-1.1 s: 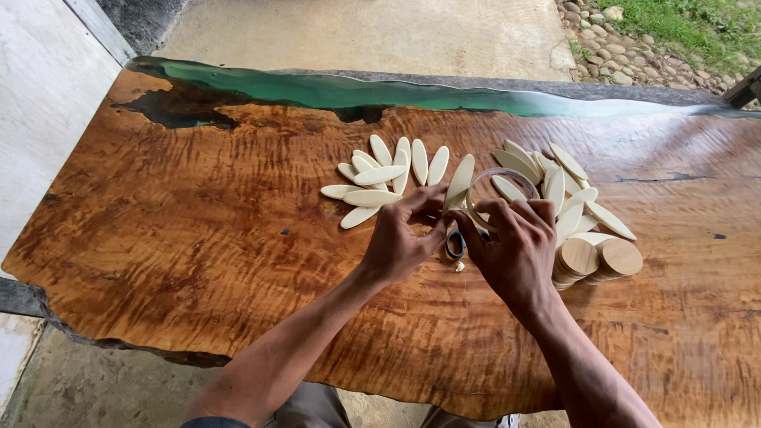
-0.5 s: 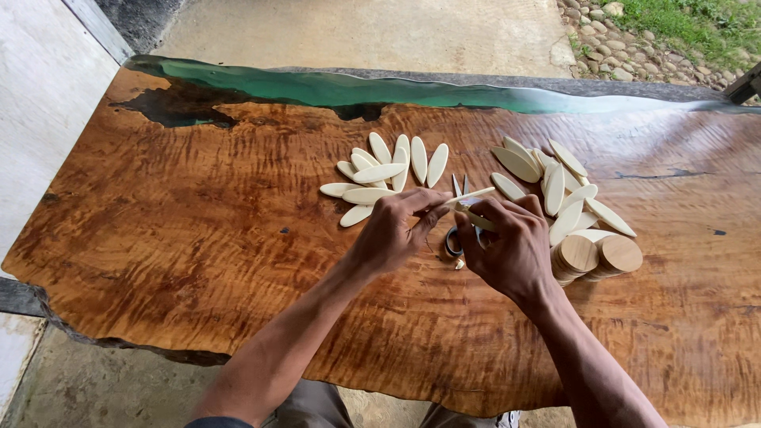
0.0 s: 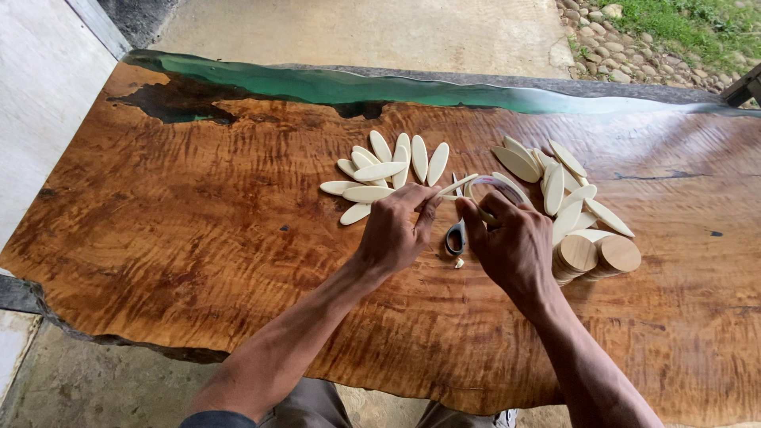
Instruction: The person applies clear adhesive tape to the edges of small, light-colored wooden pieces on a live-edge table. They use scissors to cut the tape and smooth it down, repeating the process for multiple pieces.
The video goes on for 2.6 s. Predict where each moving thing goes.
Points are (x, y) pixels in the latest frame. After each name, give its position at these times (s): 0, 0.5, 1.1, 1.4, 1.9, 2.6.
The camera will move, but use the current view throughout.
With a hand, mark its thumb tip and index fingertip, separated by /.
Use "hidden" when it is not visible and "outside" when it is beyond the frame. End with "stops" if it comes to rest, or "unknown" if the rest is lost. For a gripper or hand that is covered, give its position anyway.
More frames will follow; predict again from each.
roll of clear tape: (496, 200) (511, 189) (516, 186) (517, 185) (516, 186) (509, 191)
left hand: (441, 196)/(443, 194) (443, 196)/(445, 191) (449, 200)/(453, 195) (450, 200)/(454, 196) (451, 203)/(455, 198) (446, 212)/(447, 208)
right hand: (463, 200)/(485, 225) (462, 196)/(493, 214) (463, 196)/(495, 212) (464, 195)/(495, 210) (464, 194)/(496, 209) (454, 199)/(490, 199)

